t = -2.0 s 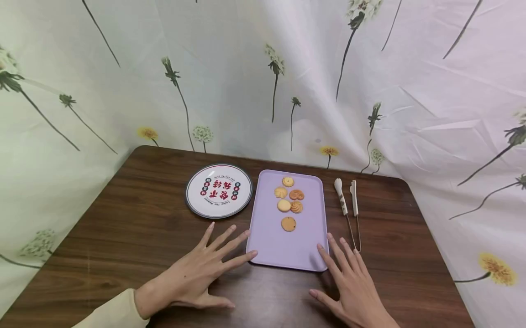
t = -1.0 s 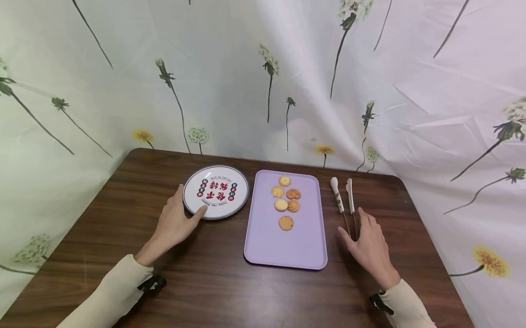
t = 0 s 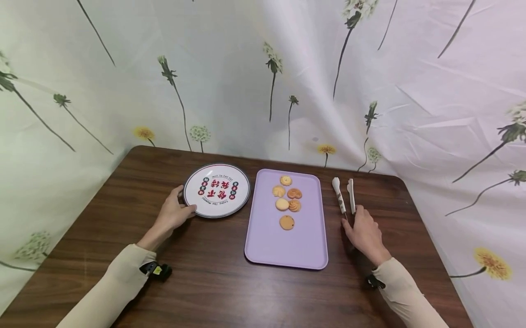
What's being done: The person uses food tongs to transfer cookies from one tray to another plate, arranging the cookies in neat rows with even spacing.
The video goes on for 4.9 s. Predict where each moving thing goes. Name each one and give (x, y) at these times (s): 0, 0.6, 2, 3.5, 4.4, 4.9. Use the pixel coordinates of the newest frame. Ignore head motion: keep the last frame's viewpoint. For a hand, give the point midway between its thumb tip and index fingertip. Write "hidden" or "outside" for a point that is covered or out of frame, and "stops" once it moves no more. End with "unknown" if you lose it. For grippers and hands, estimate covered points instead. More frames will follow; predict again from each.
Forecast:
white food tongs: (348, 208) (345, 203) (309, 234) (306, 226) (267, 200) (249, 198)
smooth golden round cookie: (287, 222) (287, 222) (287, 222) (286, 214) (249, 192) (231, 192)
right hand: (339, 215) (339, 213) (315, 242) (312, 234) (272, 207) (252, 203)

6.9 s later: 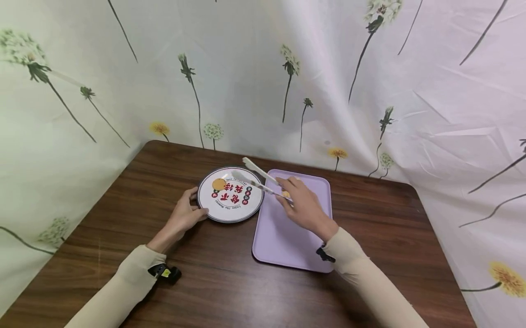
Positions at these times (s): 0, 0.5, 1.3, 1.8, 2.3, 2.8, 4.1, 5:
white food tongs: (265, 181) (306, 200) (324, 216) (322, 217) (323, 218) (323, 218) (303, 200) (267, 194)
ridged golden cookie: (303, 207) (303, 207) (303, 207) (303, 207) (305, 205) (304, 205) (282, 186) (247, 186)
right hand: (265, 188) (305, 208) (325, 225) (325, 227) (326, 228) (327, 228) (303, 207) (267, 200)

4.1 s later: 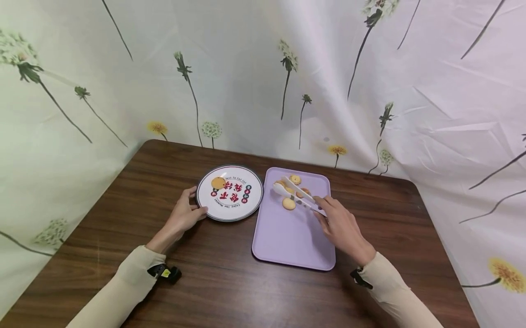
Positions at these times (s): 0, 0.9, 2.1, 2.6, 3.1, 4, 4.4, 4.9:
white food tongs: (302, 198) (267, 193) (262, 185) (288, 187) (313, 190) (321, 200) stops
ridged golden cookie: (281, 184) (246, 185) (234, 186) stops
right hand: (302, 205) (266, 198) (264, 191) (288, 195) (313, 198) (325, 208) (325, 209) (327, 212)

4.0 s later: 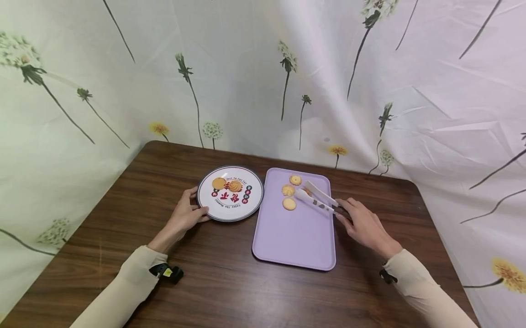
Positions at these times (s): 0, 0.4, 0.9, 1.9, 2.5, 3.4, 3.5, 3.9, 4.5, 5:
white food tongs: (321, 200) (323, 201) (323, 203) (325, 203) (312, 196) (277, 190) (273, 190) (273, 191) (268, 191) (286, 188)
brown pretzel-shaped cookie: (304, 192) (302, 192) (301, 195) (302, 194) (287, 188) (254, 185) (250, 185) (245, 190) stops
right hand: (325, 208) (325, 209) (327, 212) (330, 211) (315, 204) (281, 196) (278, 196) (276, 196) (271, 197) (288, 196)

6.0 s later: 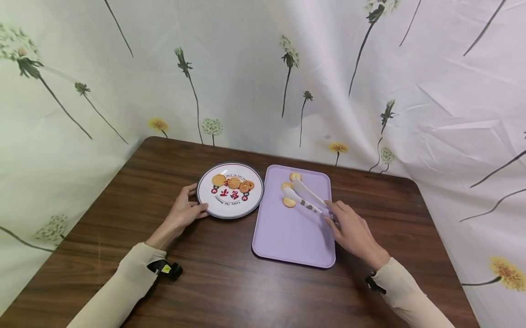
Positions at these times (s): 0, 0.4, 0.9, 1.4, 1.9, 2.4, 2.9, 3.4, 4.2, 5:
white food tongs: (311, 200) (312, 207) (311, 210) (310, 211) (310, 210) (308, 209) (292, 202) (275, 196) (252, 198) (235, 197)
pale yellow round cookie: (288, 201) (288, 201) (288, 201) (289, 201) (288, 201) (286, 200) (269, 193) (252, 189) (231, 193) (215, 193)
right hand: (313, 211) (315, 218) (313, 220) (312, 220) (312, 221) (310, 218) (295, 211) (277, 204) (256, 204) (238, 202)

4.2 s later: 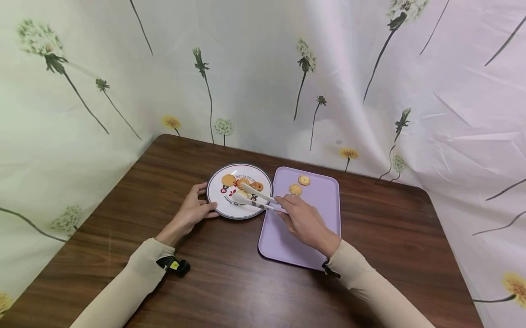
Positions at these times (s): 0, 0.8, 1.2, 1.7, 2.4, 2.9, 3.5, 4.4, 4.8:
white food tongs: (261, 200) (245, 198) (244, 198) (252, 191) (301, 192) (311, 196) (314, 198) stops
pale yellow round cookie: (241, 193) (225, 193) stops
right hand: (265, 206) (248, 203) (246, 203) (257, 199) (300, 201) (311, 203) (314, 208) stops

